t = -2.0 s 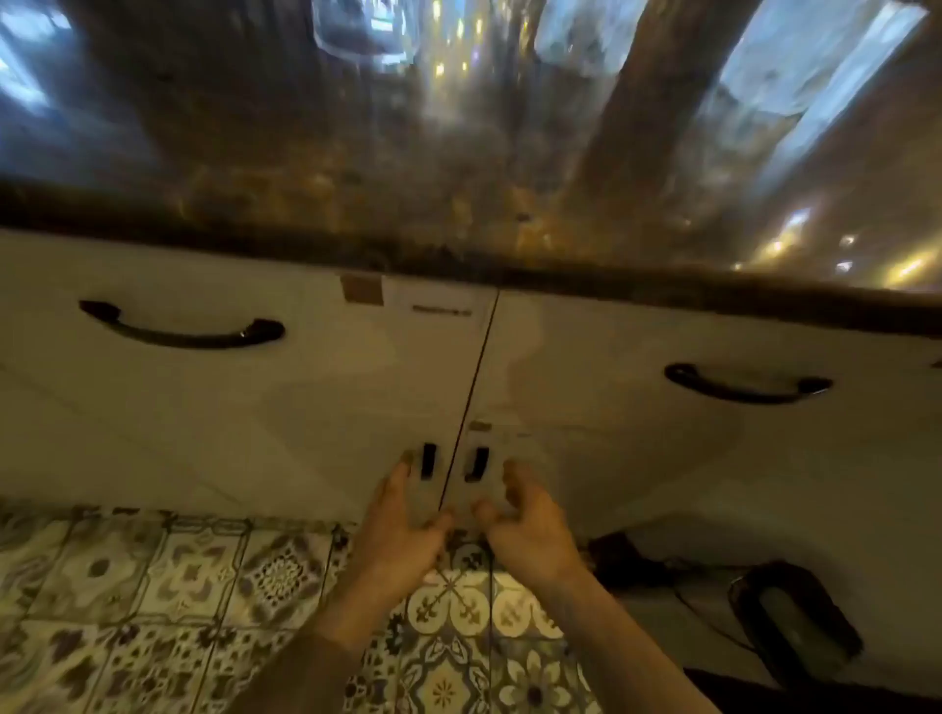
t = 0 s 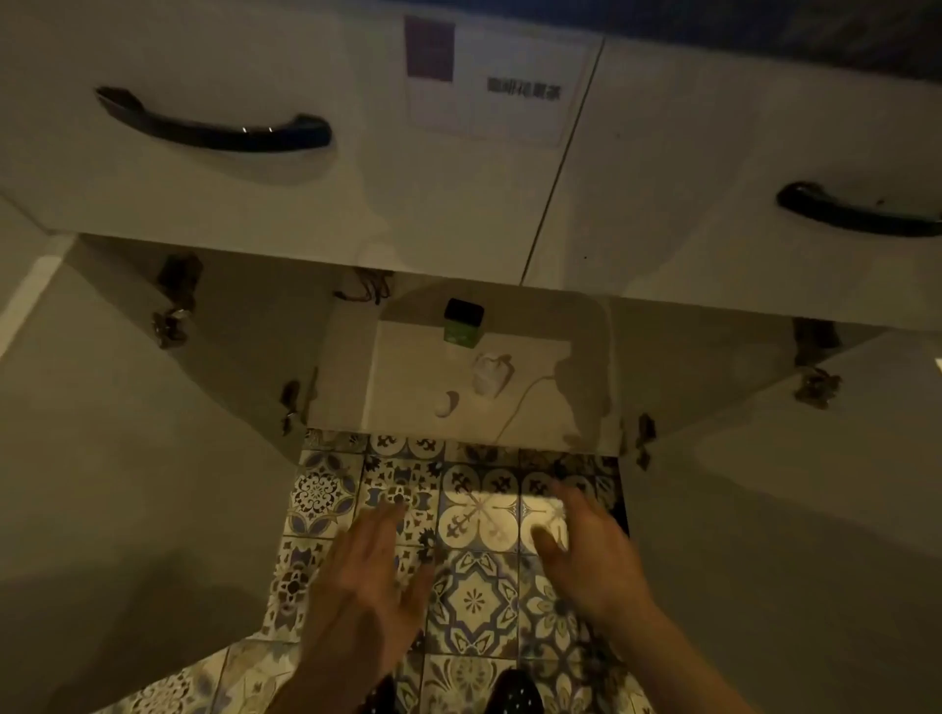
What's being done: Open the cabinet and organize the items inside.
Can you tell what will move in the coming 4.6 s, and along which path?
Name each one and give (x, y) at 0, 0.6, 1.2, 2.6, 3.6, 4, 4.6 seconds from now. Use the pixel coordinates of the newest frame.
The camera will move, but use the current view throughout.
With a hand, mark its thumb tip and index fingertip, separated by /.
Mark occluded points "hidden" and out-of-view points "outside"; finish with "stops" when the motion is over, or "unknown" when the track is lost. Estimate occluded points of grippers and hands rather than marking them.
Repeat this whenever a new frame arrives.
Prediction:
small white bottle: (446, 402) hidden hidden (356, 337) (341, 329) stops
white pump bottle: (492, 375) (492, 375) (492, 375) (477, 375) (389, 366) (349, 360) (345, 357)

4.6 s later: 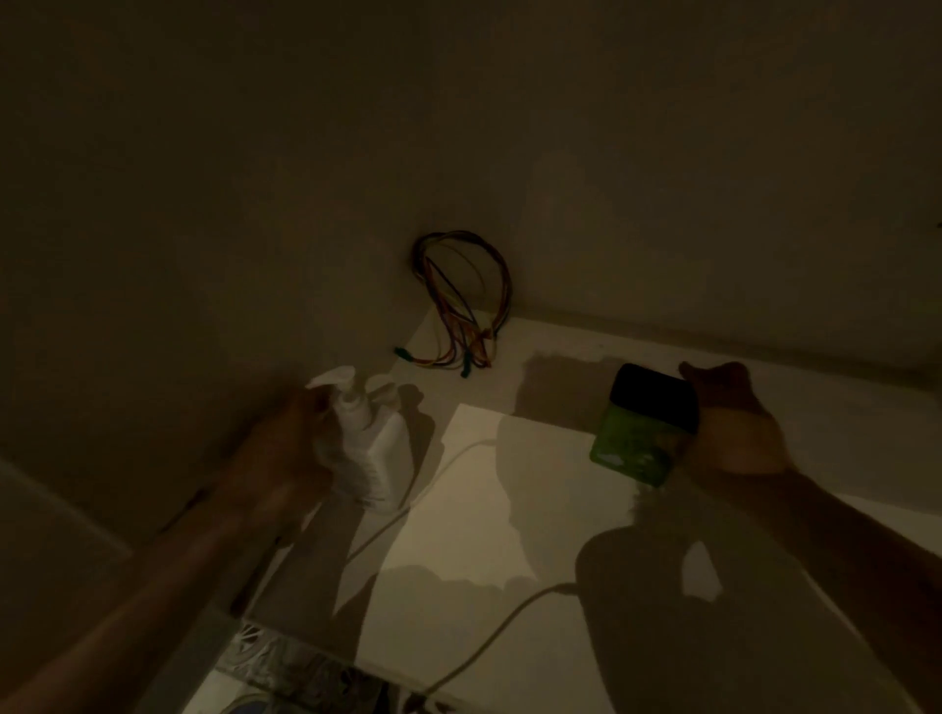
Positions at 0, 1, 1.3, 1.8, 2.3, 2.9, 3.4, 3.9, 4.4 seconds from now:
white pump bottle: (371, 452) (363, 431) (363, 431) (363, 431) (363, 431) (363, 431) (363, 431) (363, 431) hidden
green tin with black lid: (645, 424) (438, 570) (353, 538) (349, 522) (327, 509) (327, 509) (327, 509) (327, 509) hidden
left hand: (327, 457)/(328, 406) (431, 593)/(453, 468) (344, 506)/(359, 465) (332, 523)/(362, 477) (418, 591)/(421, 464) (641, 563)/(602, 471) (720, 617)/(654, 544) unknown
right hand: (668, 434)/(686, 379) (432, 606)/(458, 471) (530, 568)/(556, 464) (598, 563)/(619, 486) (608, 570)/(626, 495) (662, 566)/(691, 509) (801, 682)/(814, 647) unknown

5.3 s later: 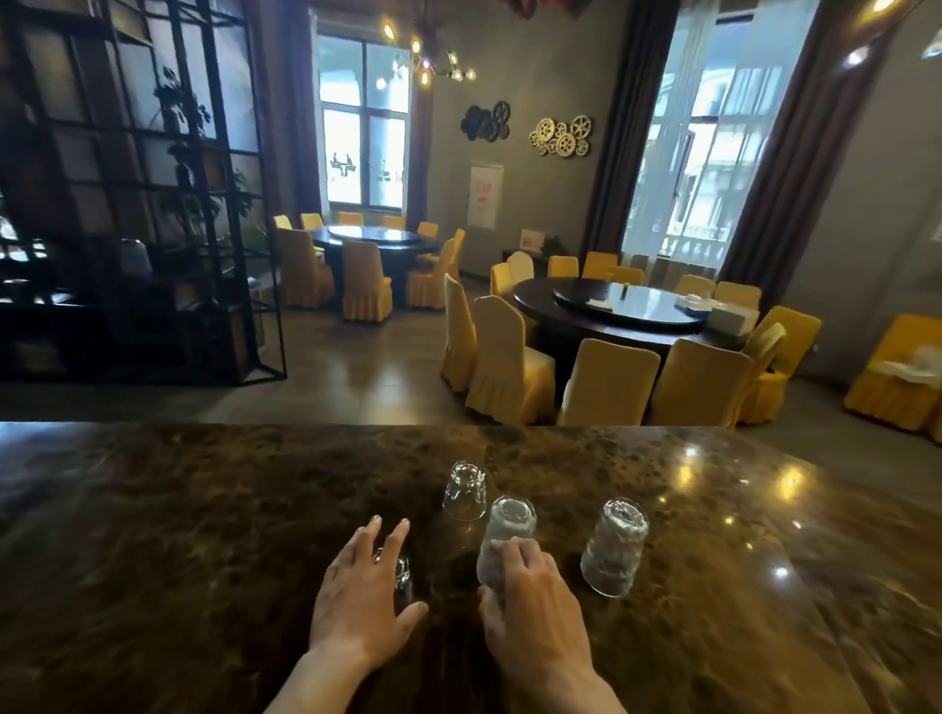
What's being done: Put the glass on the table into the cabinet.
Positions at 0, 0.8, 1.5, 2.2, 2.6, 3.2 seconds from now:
short clear glass: (397, 577) (399, 573) (412, 571) (380, 631) (383, 633) (401, 613)
short clear glass: (465, 490) (461, 488) (423, 501) (395, 541) stops
left hand: (432, 596)/(400, 511) (420, 595)/(421, 546) (442, 586)/(381, 568) (431, 664)/(372, 598) (434, 673)/(375, 606) (462, 613)/(403, 574)
right hand: (476, 584)/(488, 534) (466, 477)/(470, 440) (429, 503)/(429, 467) (378, 579)/(400, 517) (377, 583)/(401, 520) (439, 550)/(435, 476)

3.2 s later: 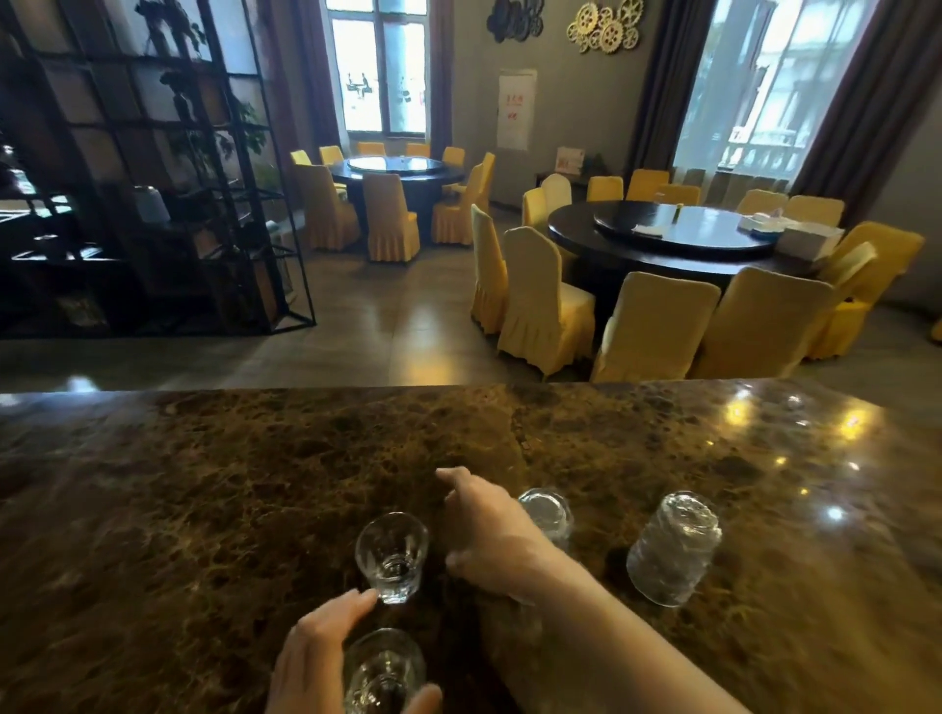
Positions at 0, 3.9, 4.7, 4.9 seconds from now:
tall textured glass: (543, 518) (517, 522) stops
tall textured glass: (674, 548) (530, 643) (521, 676) (521, 676)
left hand: (465, 677)/(393, 606) (547, 575)/(496, 498) (471, 538)/(430, 467) (391, 615)/(359, 548)
right hand: (444, 563)/(440, 467) (506, 712)/(529, 611) (602, 701)/(580, 620) (587, 553)/(586, 532)

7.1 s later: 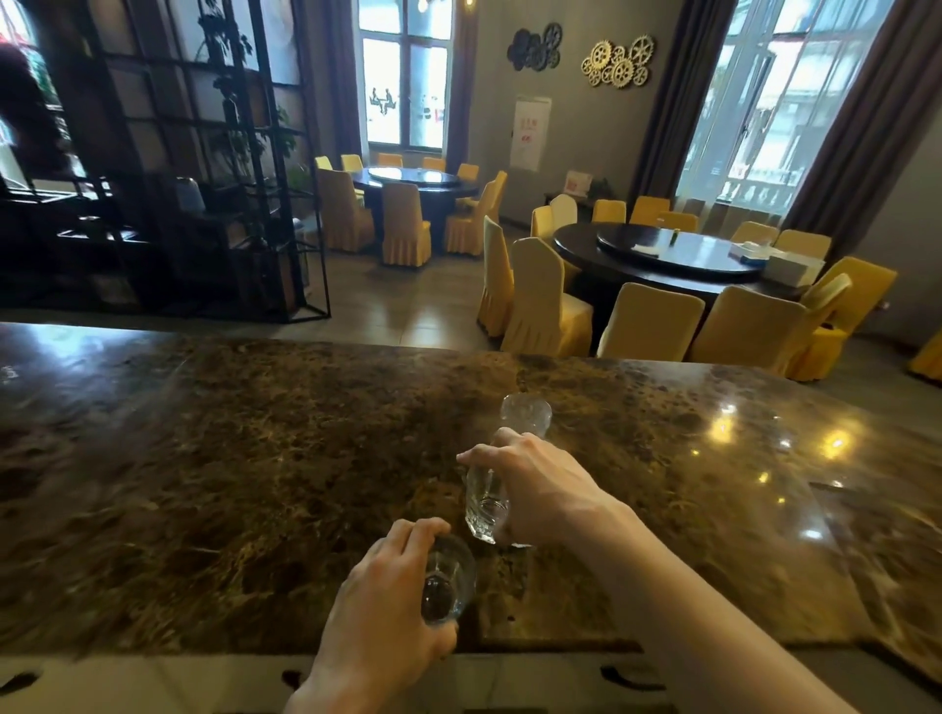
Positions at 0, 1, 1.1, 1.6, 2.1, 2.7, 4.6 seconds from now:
short clear glass: (443, 579) outside outside outside outside (414, 695) (427, 676)
short clear glass: (487, 504) outside outside outside outside outside outside
left hand: (466, 619)/(455, 519) outside outside outside outside outside/(414, 676) (431, 692)/(425, 645)
right hand: (490, 533)/(458, 447) outside outside outside outside outside outside/(420, 703)

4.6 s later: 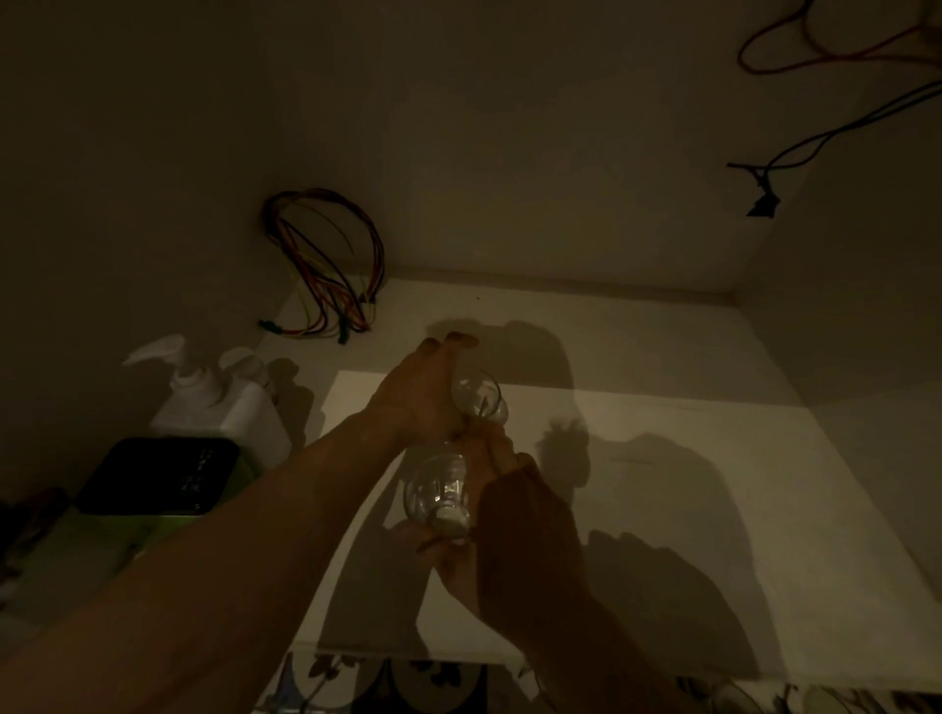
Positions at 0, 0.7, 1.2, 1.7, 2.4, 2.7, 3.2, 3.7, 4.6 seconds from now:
short clear glass: (440, 492) (497, 431) hidden hidden hidden hidden hidden hidden hidden
left hand: (487, 427)/(474, 337) (550, 467)/(515, 396) unknown
right hand: (410, 532)/(461, 424) (580, 519)/(584, 463) unknown

